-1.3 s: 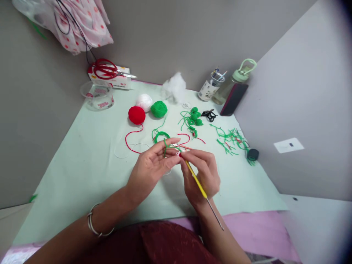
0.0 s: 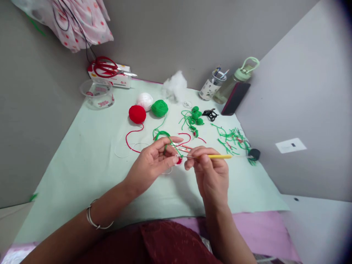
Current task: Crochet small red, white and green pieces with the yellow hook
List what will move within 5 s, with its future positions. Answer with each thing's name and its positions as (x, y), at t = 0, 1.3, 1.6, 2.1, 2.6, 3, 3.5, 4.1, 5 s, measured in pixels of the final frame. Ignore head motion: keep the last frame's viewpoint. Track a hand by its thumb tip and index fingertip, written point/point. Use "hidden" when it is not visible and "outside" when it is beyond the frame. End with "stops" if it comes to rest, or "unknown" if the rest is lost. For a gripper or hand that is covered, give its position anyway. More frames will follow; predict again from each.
yellow crochet hook: (216, 156) (215, 152) (208, 153) (210, 149) (220, 162) (201, 196) (215, 163) (221, 161) (201, 191)
small red, white and green crochet piece: (179, 160) (174, 158) (177, 157) (178, 157) (176, 158) (178, 157) (188, 163) (187, 165) (182, 159)
left hand: (180, 157)/(182, 141) (177, 155)/(184, 142) (180, 158)/(183, 142) (181, 156)/(181, 143) (179, 155)/(180, 142) (183, 158)/(180, 140) (189, 160)/(191, 143) (181, 155)/(188, 154) (183, 161)/(185, 143)
right hand: (200, 153)/(192, 156) (205, 148)/(196, 151) (194, 153)/(190, 153) (198, 148)/(195, 151) (198, 158)/(192, 159) (182, 169)/(178, 162) (195, 160)/(193, 158) (200, 160)/(193, 162) (186, 167)/(184, 159)

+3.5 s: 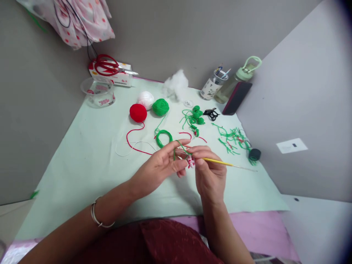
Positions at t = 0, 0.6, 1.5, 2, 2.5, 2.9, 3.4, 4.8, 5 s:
yellow crochet hook: (217, 162) (223, 160) (202, 190) (217, 188) (223, 164) (209, 171) (214, 153) (219, 190) (220, 173)
small red, white and green crochet piece: (190, 162) (189, 164) (183, 158) (184, 164) (184, 161) (178, 158) (181, 158) (184, 160) (184, 160)
left hand: (190, 159)/(193, 142) (182, 154)/(189, 153) (185, 160)/(187, 142) (189, 158)/(189, 142) (186, 159)/(187, 141) (182, 152)/(184, 144) (184, 158)/(184, 142) (187, 158)/(187, 143) (176, 144)/(189, 143)
right hand: (197, 158)/(194, 157) (201, 159)/(194, 161) (187, 166)/(185, 158) (191, 166)/(188, 162) (201, 158)/(198, 157) (189, 158)/(185, 154) (196, 152)/(191, 152) (193, 165)/(187, 163) (196, 162)/(192, 161)

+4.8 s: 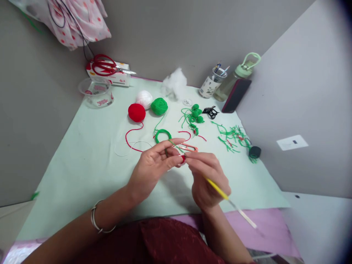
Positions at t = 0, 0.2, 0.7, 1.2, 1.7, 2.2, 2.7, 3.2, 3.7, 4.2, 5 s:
yellow crochet hook: (217, 188) (218, 172) (222, 168) (223, 170) (222, 181) (202, 195) (222, 165) (216, 161) (213, 156) (215, 149) (221, 178)
small red, white and green crochet piece: (182, 159) (182, 159) (183, 167) (182, 169) (180, 160) (181, 157) (176, 159) (180, 158) (181, 160) (178, 160) (177, 158)
left hand: (185, 156)/(185, 141) (174, 143)/(187, 141) (176, 149)/(187, 142) (182, 150)/(194, 148) (177, 154)/(186, 151) (184, 158)/(182, 142) (179, 155)/(181, 142) (183, 155)/(182, 141) (182, 155)/(185, 144) (179, 155)/(184, 144) (179, 156)/(183, 144)
right hand: (191, 163)/(185, 162) (194, 161)/(190, 159) (198, 165)/(194, 164) (198, 167)/(192, 167) (193, 165)/(186, 163) (184, 168)/(180, 161) (200, 160)/(194, 157) (189, 157)/(184, 154) (195, 154)/(188, 153) (200, 151)/(193, 152) (193, 164)/(185, 162)

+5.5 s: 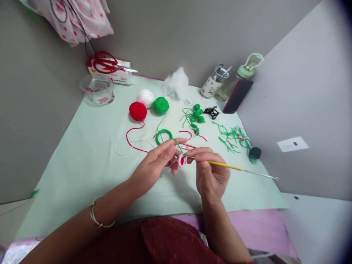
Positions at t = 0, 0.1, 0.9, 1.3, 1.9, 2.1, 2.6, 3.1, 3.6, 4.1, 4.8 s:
yellow crochet hook: (224, 166) (225, 167) (216, 188) (199, 197) (219, 177) (223, 158) (197, 183) (212, 156) (213, 150) (221, 167) (196, 190)
small red, white and green crochet piece: (181, 160) (181, 161) (178, 159) (178, 156) (177, 160) (176, 158) (176, 153) (180, 156) (179, 154) (179, 155) (180, 157)
left hand: (176, 145)/(190, 143) (181, 148)/(191, 143) (177, 156)/(184, 146) (182, 158)/(183, 147) (180, 155)/(184, 144) (177, 153)/(180, 142) (183, 153)/(182, 139) (184, 157)/(183, 139) (180, 150)/(184, 143) (178, 150)/(181, 142) (184, 154)/(188, 145)
right hand: (201, 160)/(193, 161) (200, 161)/(192, 162) (190, 166)/(181, 164) (181, 167)/(177, 161) (191, 164)/(185, 160) (203, 156)/(196, 156) (182, 160)/(178, 155) (191, 152)/(187, 150) (200, 148)/(194, 150) (198, 159)/(190, 159) (182, 163)/(178, 162)

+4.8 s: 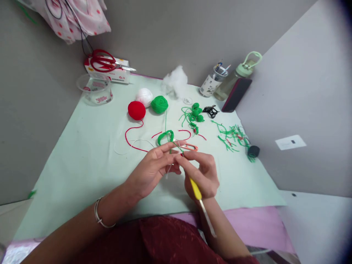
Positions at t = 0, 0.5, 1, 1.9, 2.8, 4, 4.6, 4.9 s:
yellow crochet hook: (195, 189) (219, 154) (201, 176) (218, 152) (200, 173) (213, 173) (210, 159) (220, 151)
small red, white and green crochet piece: (179, 156) (177, 154) (177, 158) (177, 155) (177, 154) (177, 152) (182, 155) (175, 151)
left hand: (183, 153)/(187, 144) (178, 148)/(181, 137) (180, 149)/(184, 142) (177, 150)/(180, 142) (181, 151)/(181, 137) (180, 151)/(179, 140) (184, 152)/(185, 140) (178, 148)/(181, 139)
right hand: (182, 162)/(178, 161) (201, 151)/(196, 151) (184, 156)/(179, 150) (200, 150)/(192, 149) (184, 156)/(177, 152) (189, 161)/(180, 157) (186, 153)/(180, 149) (200, 149)/(193, 147)

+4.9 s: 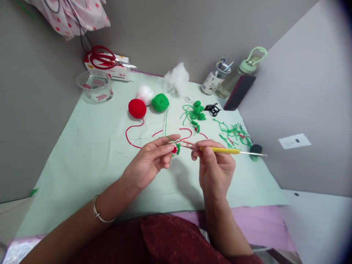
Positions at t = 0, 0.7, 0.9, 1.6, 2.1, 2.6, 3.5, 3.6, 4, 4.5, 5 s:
yellow crochet hook: (222, 150) (218, 168) (203, 179) (214, 153) (212, 152) (212, 161) (201, 180) (193, 185) (214, 156) (206, 151) (159, 131)
small red, white and green crochet piece: (175, 150) (178, 152) (177, 152) (180, 155) (181, 154) (183, 155) (177, 152) (177, 154) (180, 153) (180, 154) (153, 138)
loose green yarn strand: (167, 137) (166, 136) (165, 136) (168, 137) (168, 137) (168, 137) (164, 134) (167, 136) (167, 135) (169, 139) (168, 150)
left hand: (178, 147)/(182, 138) (180, 150)/(179, 134) (182, 151)/(177, 133) (185, 151)/(184, 138) (185, 152)/(180, 136) (186, 152)/(180, 133) (183, 154)/(173, 128) (184, 153)/(178, 134) (186, 154)/(181, 135) (184, 150)/(181, 146) (155, 128)/(148, 131)
right hand: (201, 148)/(194, 146) (194, 159)/(185, 153) (185, 160)/(178, 154) (193, 149)/(186, 148) (195, 150)/(188, 149) (193, 153)/(185, 151) (182, 161)/(175, 155) (182, 161)/(176, 156) (191, 152)/(184, 147) (189, 148)/(181, 147) (190, 145)/(184, 144)

